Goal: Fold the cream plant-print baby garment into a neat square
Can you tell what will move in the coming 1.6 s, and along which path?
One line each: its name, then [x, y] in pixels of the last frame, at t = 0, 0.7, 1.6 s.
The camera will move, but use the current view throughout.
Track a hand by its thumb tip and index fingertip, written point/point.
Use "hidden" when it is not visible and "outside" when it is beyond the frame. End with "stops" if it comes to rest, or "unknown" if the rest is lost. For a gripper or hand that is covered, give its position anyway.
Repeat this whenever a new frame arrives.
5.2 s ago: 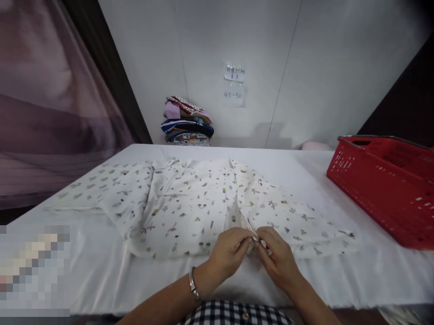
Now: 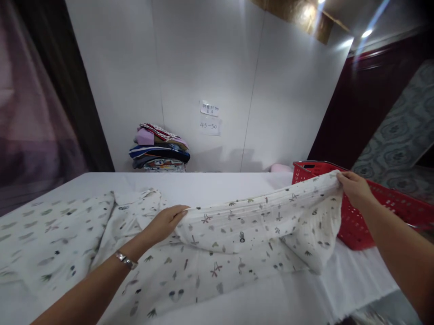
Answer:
cream plant-print baby cloth: [227, 239] [208, 252] [196, 245]
left hand: [188, 212]/[192, 211] [187, 236]/[186, 240] [243, 224]/[243, 219]
right hand: [334, 177]/[334, 178] [317, 186]/[318, 189] [328, 184]/[328, 185]

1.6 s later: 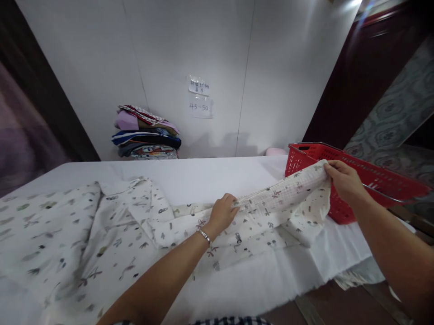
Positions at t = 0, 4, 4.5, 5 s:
cream plant-print baby cloth: [190, 230] [217, 238] [219, 209] [181, 117]
left hand: [237, 208]/[236, 203] [152, 216]/[151, 220] [174, 165]/[166, 172] [144, 75]/[136, 78]

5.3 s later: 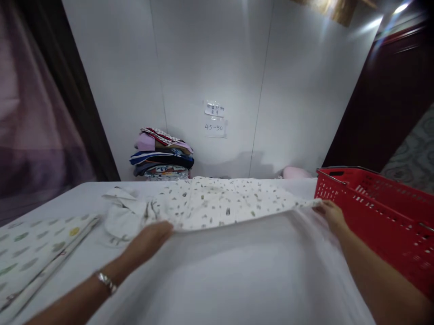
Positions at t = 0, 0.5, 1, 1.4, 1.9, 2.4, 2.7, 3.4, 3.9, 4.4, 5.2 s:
cream plant-print baby cloth: [214, 203] [215, 240] [208, 257] [207, 238] [205, 239] [206, 240] [204, 241] [205, 242] [204, 241] [205, 237] [205, 237]
right hand: [317, 201]/[319, 201] [374, 267]/[369, 267] [388, 319]/[373, 306] [319, 232]/[318, 235] [294, 221]/[291, 220] [283, 215]/[286, 218] [283, 213]/[284, 215] [280, 219]/[285, 223] [295, 211]/[294, 211] unknown

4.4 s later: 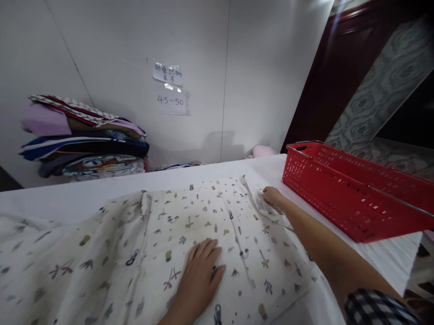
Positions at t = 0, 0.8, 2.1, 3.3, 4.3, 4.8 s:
cream plant-print baby cloth: [173, 246] [174, 243] [187, 231] [188, 232] [184, 290] [222, 278]
left hand: [219, 266]/[222, 251] [219, 266]/[222, 251] [217, 267]/[220, 253] [218, 268]/[222, 250] outside outside

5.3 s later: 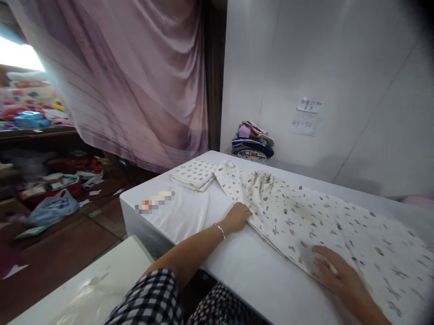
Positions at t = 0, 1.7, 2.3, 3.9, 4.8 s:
cream plant-print baby cloth: [309, 221] [281, 209] [272, 203] [266, 199] [262, 194]
left hand: [245, 219]/[252, 217] [189, 170]/[197, 173] [195, 181]/[195, 183] [196, 179]/[198, 184] [198, 178]/[200, 181]
right hand: [320, 261]/[313, 251] [256, 246]/[244, 234] [236, 219]/[230, 213] [218, 185]/[218, 187] [220, 177]/[222, 180]

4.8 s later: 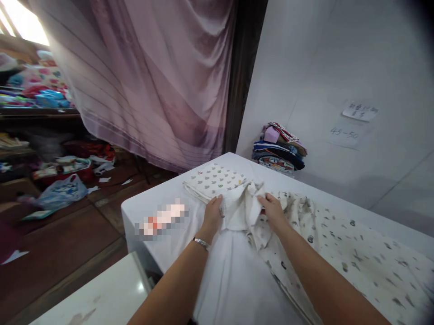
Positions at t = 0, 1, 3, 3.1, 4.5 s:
cream plant-print baby cloth: [329, 244] [313, 239] [314, 244] [321, 246] [241, 214]
left hand: [224, 196]/[226, 199] [222, 195]/[223, 201] [254, 231]/[260, 229] [247, 223]/[252, 223] [161, 180]/[165, 185]
right hand: [253, 198]/[254, 201] [222, 208]/[220, 202] [308, 156]/[304, 157] [325, 154]/[322, 154] [231, 146]/[228, 143]

